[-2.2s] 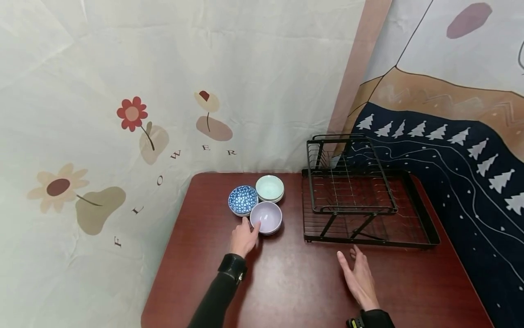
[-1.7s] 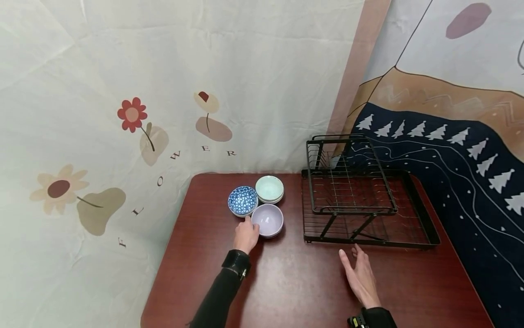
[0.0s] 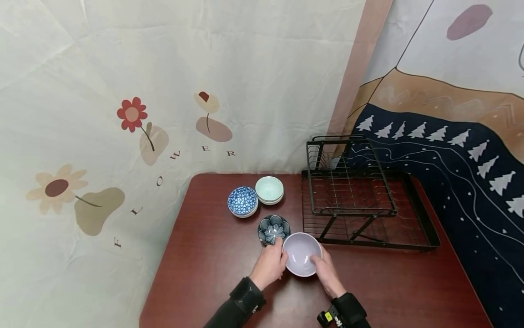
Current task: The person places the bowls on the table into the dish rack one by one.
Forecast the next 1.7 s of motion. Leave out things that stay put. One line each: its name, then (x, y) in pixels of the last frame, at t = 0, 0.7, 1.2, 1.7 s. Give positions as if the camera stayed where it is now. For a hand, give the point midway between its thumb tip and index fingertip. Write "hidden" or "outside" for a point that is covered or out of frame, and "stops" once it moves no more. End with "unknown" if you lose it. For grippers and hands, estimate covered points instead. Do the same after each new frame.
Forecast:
lavender bowl: (302, 254) (322, 256) (357, 260) (408, 259)
left hand: (287, 253) (291, 253) (260, 245) (240, 253)
right hand: (314, 250) (336, 256) (375, 263) (430, 261)

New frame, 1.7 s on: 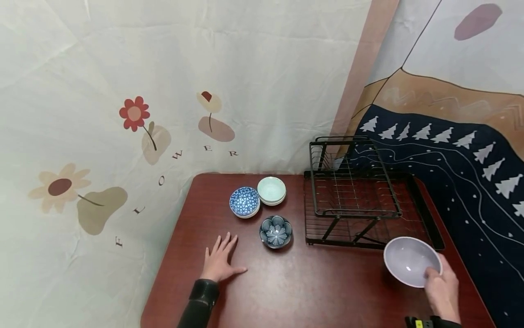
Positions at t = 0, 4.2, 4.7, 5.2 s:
lavender bowl: (412, 261) hidden hidden (352, 182)

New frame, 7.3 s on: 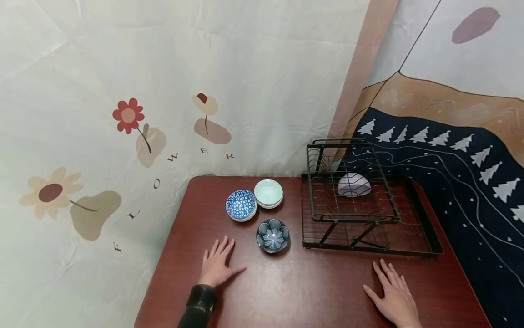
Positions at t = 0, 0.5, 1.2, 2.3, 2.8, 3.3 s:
dark flower-patterned bowl: (273, 236) (274, 235) (274, 238) (299, 263) (303, 266) (328, 268)
left hand: (241, 253) (268, 234) (264, 236) (290, 257) (295, 262) (282, 256)

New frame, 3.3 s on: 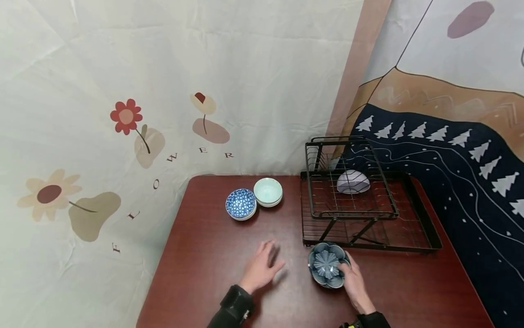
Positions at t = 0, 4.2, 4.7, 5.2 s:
dark flower-patterned bowl: (328, 265) hidden hidden (354, 192)

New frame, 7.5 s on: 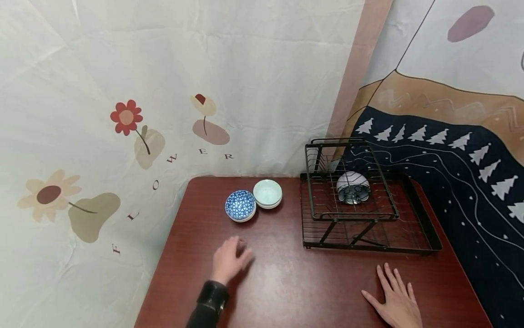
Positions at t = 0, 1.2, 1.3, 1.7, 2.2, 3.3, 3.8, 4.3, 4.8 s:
blue and white patterned bowl: (240, 205) (257, 228) (263, 231) (275, 236) (275, 234) (273, 239) (296, 257) (308, 269) (346, 270)
cream bowl: hidden (264, 244) (270, 248) (281, 255) (277, 240) stops
left hand: (247, 247) (248, 230) (254, 234) (263, 234) (262, 228) (265, 238) (290, 254) (301, 262) (262, 246)

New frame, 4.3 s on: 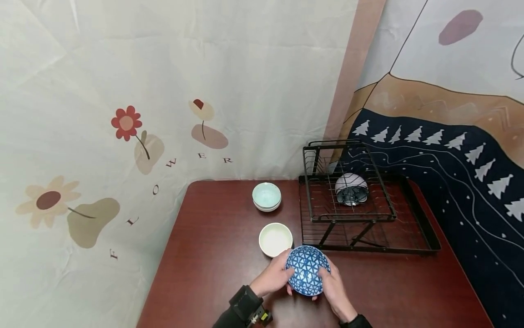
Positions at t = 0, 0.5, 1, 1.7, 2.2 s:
blue and white patterned bowl: (308, 271) (345, 271) (368, 275) (424, 257) (395, 221)
left hand: (301, 264) (262, 249) (248, 264) stops
right hand: (322, 264) (360, 268) (385, 274) (440, 260) (419, 217)

